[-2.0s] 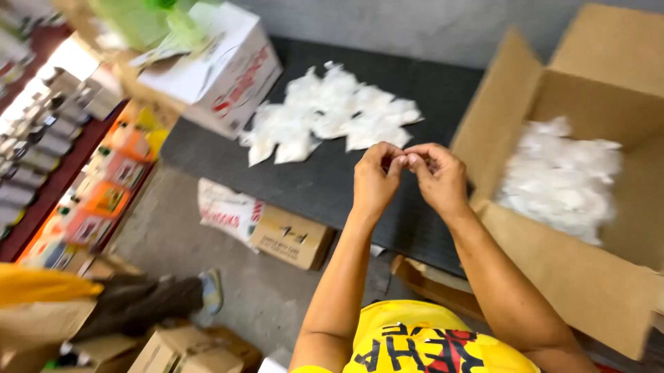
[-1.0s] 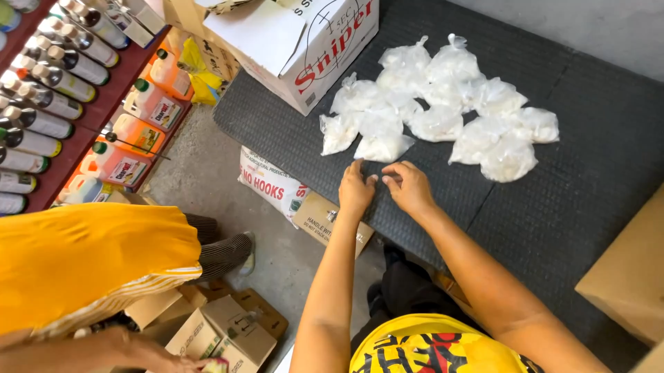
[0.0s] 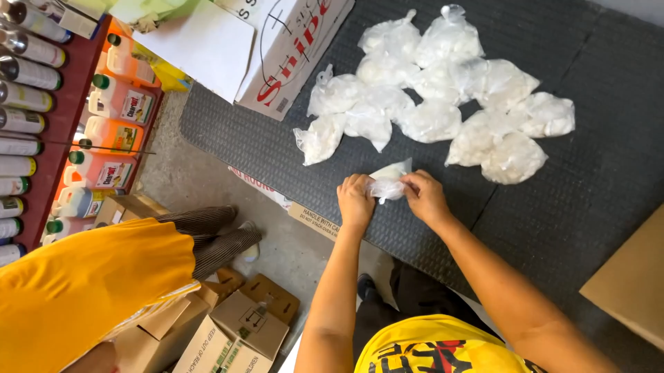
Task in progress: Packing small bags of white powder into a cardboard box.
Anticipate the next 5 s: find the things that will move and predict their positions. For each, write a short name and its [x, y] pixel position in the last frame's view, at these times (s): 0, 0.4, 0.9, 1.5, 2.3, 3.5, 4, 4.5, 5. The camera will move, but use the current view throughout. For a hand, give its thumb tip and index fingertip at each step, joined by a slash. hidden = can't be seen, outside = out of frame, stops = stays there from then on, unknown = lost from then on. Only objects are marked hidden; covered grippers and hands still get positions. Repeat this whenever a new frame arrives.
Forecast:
small knotted bag of white powder: [390, 181] [420, 213] [508, 343] outside outside hidden hidden hidden hidden
left hand: [369, 190]/[372, 182] [398, 223]/[401, 217] [482, 336]/[489, 336] outside outside outside outside outside [466, 265]/[467, 259]
right hand: [403, 187]/[402, 180] [439, 220]/[436, 214] [533, 351]/[535, 348] outside outside outside outside outside [472, 276]/[477, 267]

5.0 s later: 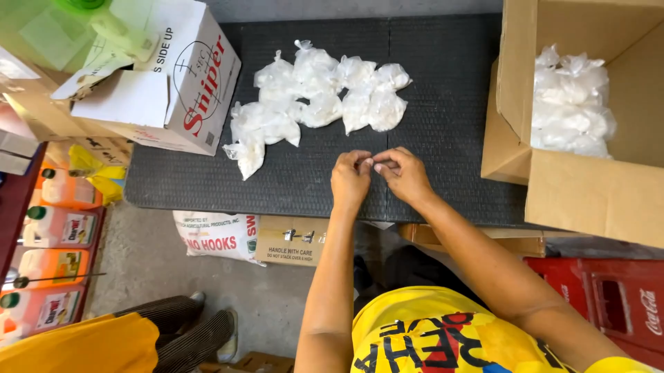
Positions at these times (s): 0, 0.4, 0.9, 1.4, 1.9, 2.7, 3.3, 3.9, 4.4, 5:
small knotted bag of white powder: [386, 112] [386, 112] [388, 117] [389, 144] [409, 171] [639, 145] [639, 125] hidden hidden hidden
left hand: [367, 159]/[366, 155] [383, 140]/[379, 133] [386, 139]/[387, 131] [387, 168]/[373, 130] [388, 172]/[391, 164] [592, 143]/[615, 129] [628, 122]/[623, 118] [628, 121]/[629, 114] [547, 135]/[548, 129] [397, 116]/[397, 112]
right hand: [376, 167]/[376, 159] [397, 138]/[397, 124] [393, 136]/[394, 128] [400, 152]/[390, 136] [424, 177]/[421, 162] [639, 144]/[659, 126] [651, 133]/[653, 113] [623, 123]/[621, 115] [546, 135]/[545, 123] [405, 126]/[399, 104]

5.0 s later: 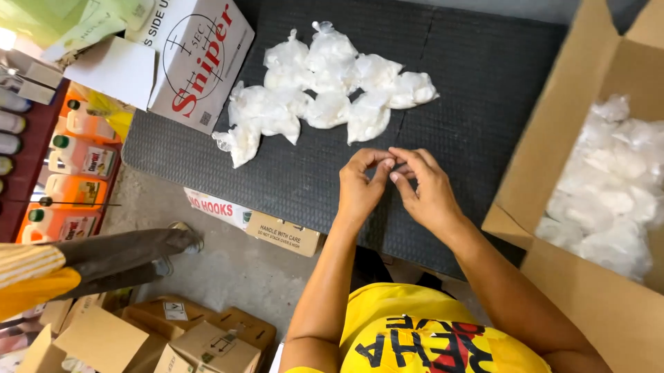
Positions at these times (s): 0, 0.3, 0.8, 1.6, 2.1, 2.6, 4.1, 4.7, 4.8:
small knotted bag of white powder: [327, 110] [327, 110] [341, 104] [340, 142] [398, 209] [552, 357] [630, 119] [624, 127] hidden
left hand: [389, 161]/[390, 156] [353, 131]/[353, 125] [341, 124]/[334, 83] [329, 155]/[332, 147] [382, 216]/[389, 209] [515, 338]/[557, 349] [622, 105]/[617, 104] [620, 128]/[622, 112] [613, 147]/[616, 126]
right hand: [395, 176]/[392, 151] [367, 139]/[364, 118] [347, 122]/[345, 86] [352, 147]/[343, 140] [412, 217]/[408, 199] outside/[583, 365] [648, 126]/[652, 117] [629, 130]/[629, 121] [619, 146]/[620, 127]

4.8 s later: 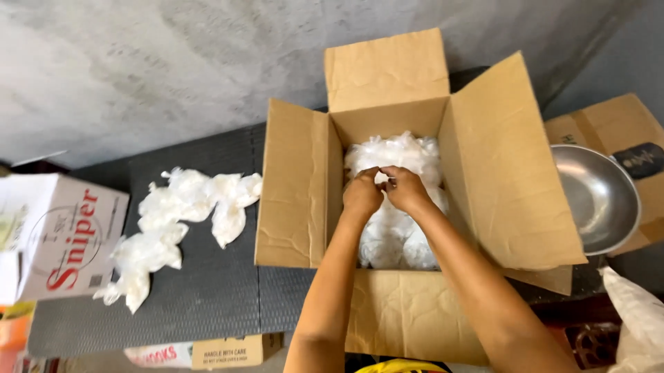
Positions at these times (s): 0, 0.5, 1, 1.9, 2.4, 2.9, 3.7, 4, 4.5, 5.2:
small knotted bag of white powder: [132, 289] [132, 289] [132, 289] [132, 289] [132, 289] [126, 285] [147, 301] [163, 303] [163, 309] outside
left hand: [382, 186]/[377, 170] [312, 243]/[305, 220] [197, 370]/[182, 352] [132, 371]/[118, 360] [143, 312]/[131, 302] [158, 295]/[147, 287] [168, 317]/[139, 307] [165, 318]/[164, 309] [155, 321]/[156, 314] [201, 369]/[206, 370]
right hand: [388, 182]/[382, 170] [326, 237]/[313, 205] [216, 357]/[191, 334] [155, 367]/[129, 347] [153, 307]/[140, 285] [149, 279]/[129, 267] [170, 300]/[150, 295] [178, 294]/[173, 291] [190, 293]/[186, 287] [266, 366]/[260, 358]

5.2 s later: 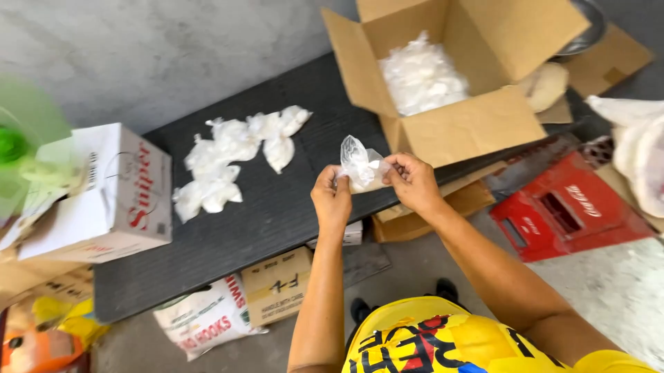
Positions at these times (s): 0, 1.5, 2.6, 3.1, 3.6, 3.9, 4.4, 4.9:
small knotted bag of white powder: [363, 169] [437, 73] [413, 85] hidden hidden hidden hidden hidden
left hand: [344, 174]/[348, 174] [421, 73]/[422, 70] [403, 87]/[399, 81] [410, 70]/[408, 65] [325, 152]/[317, 146] [260, 199]/[253, 194] [223, 210]/[214, 206] [244, 205]/[232, 199]
right hand: [388, 170]/[382, 164] [454, 75]/[450, 72] [405, 81]/[396, 75] [412, 77]/[404, 67] [334, 144]/[325, 135] [271, 189]/[259, 181] [230, 194]/[223, 188] [243, 203]/[232, 198]

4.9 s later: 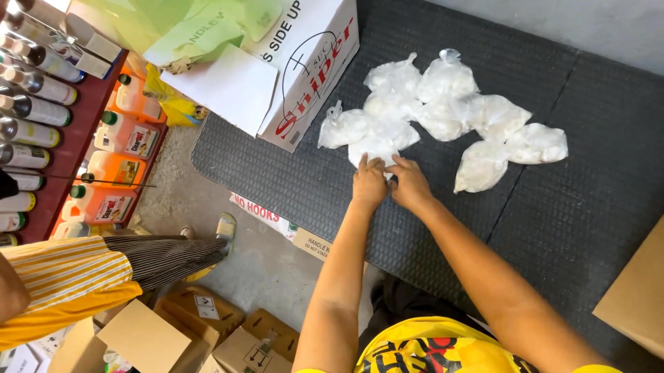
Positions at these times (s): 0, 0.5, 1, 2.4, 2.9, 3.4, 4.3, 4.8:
small knotted bag of white powder: [372, 152] [381, 177] [388, 190] outside outside outside hidden hidden
left hand: [388, 182]/[382, 162] [371, 185]/[375, 161] [370, 190]/[372, 181] outside outside outside outside outside
right hand: [392, 184]/[385, 168] [391, 196]/[393, 160] [406, 196]/[402, 188] outside outside outside outside outside

